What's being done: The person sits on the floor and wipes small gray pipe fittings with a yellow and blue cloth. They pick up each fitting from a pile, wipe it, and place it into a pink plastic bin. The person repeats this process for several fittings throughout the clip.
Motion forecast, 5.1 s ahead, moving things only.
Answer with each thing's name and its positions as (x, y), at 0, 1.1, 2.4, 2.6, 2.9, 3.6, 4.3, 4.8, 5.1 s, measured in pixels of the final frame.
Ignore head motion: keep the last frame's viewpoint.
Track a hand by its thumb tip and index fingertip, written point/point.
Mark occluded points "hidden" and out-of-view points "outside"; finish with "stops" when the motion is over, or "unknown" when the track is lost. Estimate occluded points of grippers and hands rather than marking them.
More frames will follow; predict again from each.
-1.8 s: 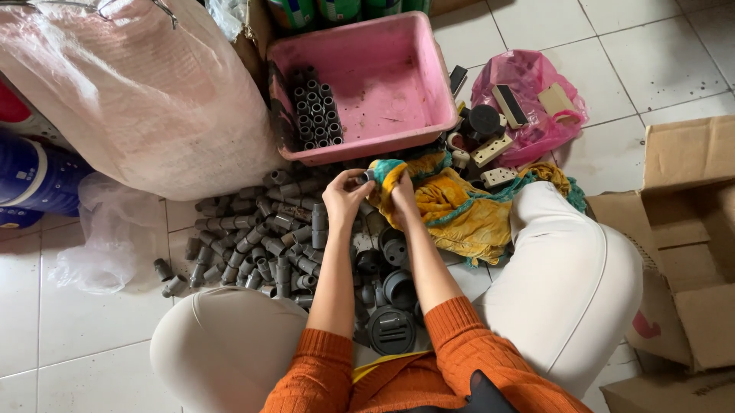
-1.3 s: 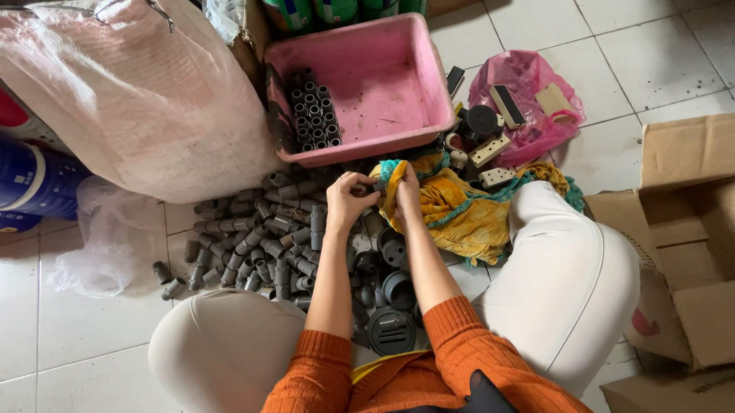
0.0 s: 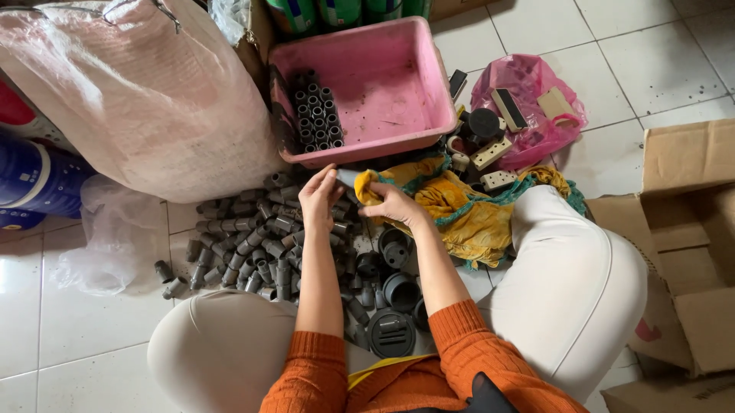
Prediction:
right hand: (356, 217)/(358, 197) (352, 205)/(355, 207) (352, 190)/(353, 198) (351, 189)/(350, 197) (348, 197)/(351, 205) (346, 196)/(351, 206) (353, 196)/(356, 205) (350, 198)/(352, 205) (360, 185)/(359, 189)

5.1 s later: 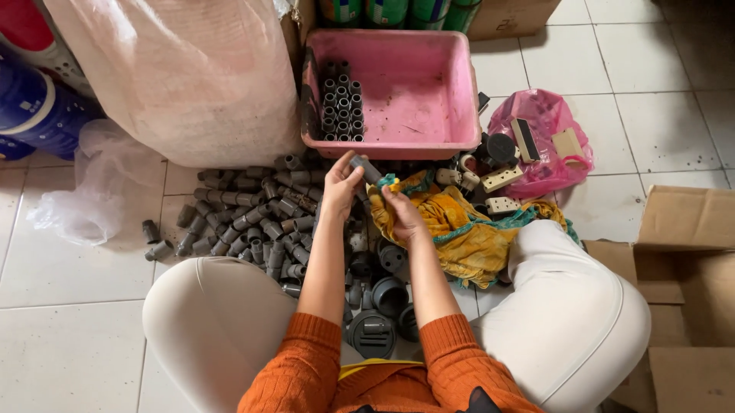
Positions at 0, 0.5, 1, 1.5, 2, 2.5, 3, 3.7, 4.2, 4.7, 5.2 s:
yellow and blue cloth: (457, 232) (455, 232) (456, 231) (458, 229) (456, 230) (458, 230) (458, 230) (460, 229) (459, 223) (457, 220) (413, 208)
small gray pipe fitting: (366, 169) (359, 167) (371, 168) (365, 169) (372, 175) (366, 176) (360, 172) (368, 175) (384, 178) (373, 166) (375, 177)
left hand: (365, 169)/(353, 151) (368, 175)/(359, 153) (363, 163)/(356, 158) (351, 157)/(347, 160) (368, 169)/(364, 156) (366, 167)/(357, 155) (371, 178)/(360, 156) (379, 182)/(367, 165) (384, 178)/(375, 161) (368, 173)/(359, 163) (371, 174)/(364, 162)
right hand: (379, 185)/(375, 188) (369, 208)/(377, 198) (368, 197)/(384, 181) (368, 190)/(379, 170) (361, 206)/(370, 203) (359, 198)/(364, 199) (378, 203)/(382, 195) (375, 198)/(384, 182) (375, 192)/(380, 180) (379, 174)/(389, 144) (379, 199)/(386, 179)

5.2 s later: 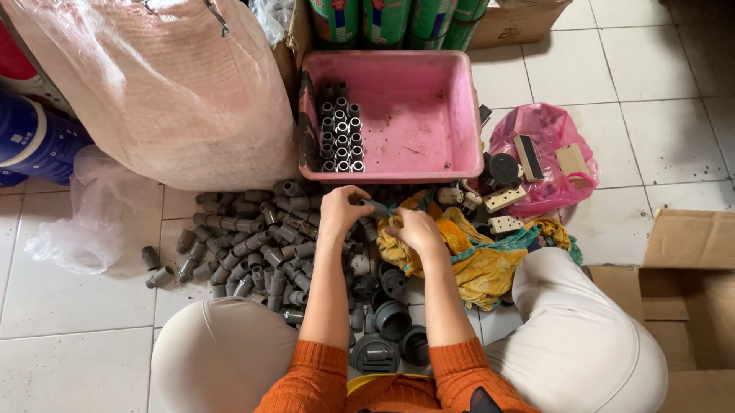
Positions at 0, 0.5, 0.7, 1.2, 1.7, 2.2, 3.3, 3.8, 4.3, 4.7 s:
small gray pipe fitting: (378, 209) (380, 148) (376, 119) (363, 77) (359, 91) (354, 98) stops
left hand: (374, 209)/(367, 197) (385, 152)/(375, 138) (382, 125)/(374, 111) (367, 81)/(359, 71) (356, 92)/(352, 84) (341, 89)/(347, 84) (328, 111)/(334, 101) (333, 90)/(339, 68) (338, 91)/(341, 83) (337, 96)/(339, 86)
right hand: (383, 231)/(389, 209) (379, 153)/(376, 138) (376, 121)/(372, 108) (362, 81)/(360, 68) (359, 99)/(355, 86) (358, 105)/(358, 91) (354, 128)/(355, 114) (367, 103)/(358, 78) (357, 98)/(345, 79) (353, 101)/(344, 82)

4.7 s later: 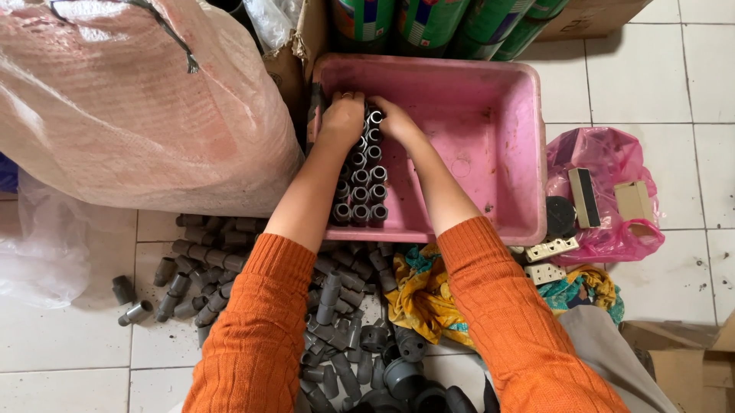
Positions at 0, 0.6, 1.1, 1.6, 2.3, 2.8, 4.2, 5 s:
left hand: (356, 113)/(358, 101) (352, 104)/(354, 100) (345, 95)/(348, 96) (348, 105)/(355, 95) (345, 111)/(357, 85) (345, 124)/(345, 134) (336, 184)/(340, 198) (334, 176)/(334, 190)
right hand: (375, 123)/(365, 98) (375, 125)/(365, 98) (372, 121)/(366, 102) (377, 127)/(366, 100) (389, 129)/(376, 107) (392, 152)/(386, 141) (379, 215)/(380, 204) (384, 210)/(385, 198)

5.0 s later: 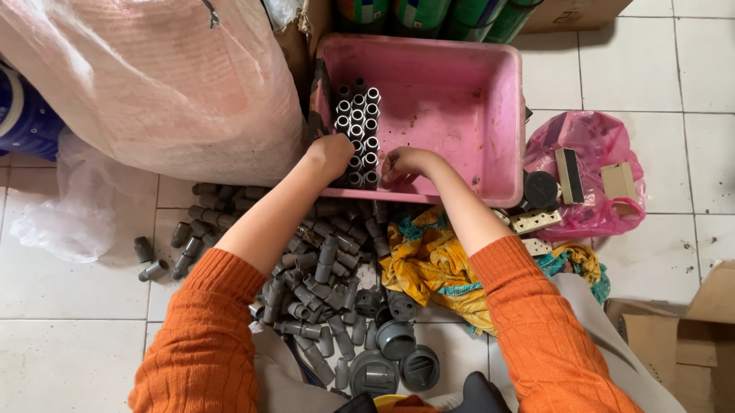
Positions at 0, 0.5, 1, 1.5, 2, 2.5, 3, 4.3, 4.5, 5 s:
yellow and blue cloth: (442, 268) (442, 268) (480, 275) (483, 288) (489, 295) (529, 242) (499, 278) (513, 315) (499, 302) (499, 303)
small gray pipe fitting: hidden hidden hidden hidden hidden hidden (407, 271) (423, 248) (417, 251) (418, 260)
left hand: (337, 150)/(337, 162) (379, 164)/(377, 172) (404, 255)/(400, 246) (411, 264)/(399, 253) (453, 291)/(459, 273) (389, 257)/(393, 250) (414, 280)/(412, 268) (427, 254)/(420, 245) (422, 251)/(411, 250) (435, 289)/(428, 266)
right hand: (383, 182)/(385, 172) (406, 195)/(409, 185) (405, 255)/(406, 241) (401, 305)/(405, 294) (433, 274)/(425, 265) (507, 244)/(500, 241) (427, 226)/(435, 225) (439, 263)/(442, 260) (431, 262)/(432, 264) (442, 250)/(430, 250)

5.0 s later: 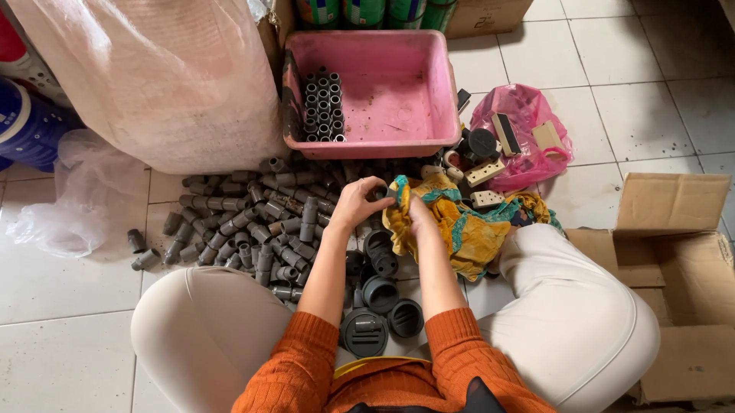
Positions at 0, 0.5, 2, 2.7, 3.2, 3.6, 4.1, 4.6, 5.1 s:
left hand: (393, 200)/(385, 185) (379, 178)/(374, 183) (390, 187)/(374, 179) (389, 184)/(381, 171) (389, 190)/(383, 183) (387, 203)/(381, 182) (386, 203)/(385, 175) (385, 194)/(378, 179) (384, 197)/(383, 180)
right hand: (401, 188)/(393, 196) (396, 189)/(393, 185) (402, 189)/(403, 177) (410, 187)/(417, 175) (398, 181)/(395, 171) (395, 184)/(394, 181) (391, 183)/(390, 188) (394, 182)/(393, 187) (398, 180)/(393, 177)

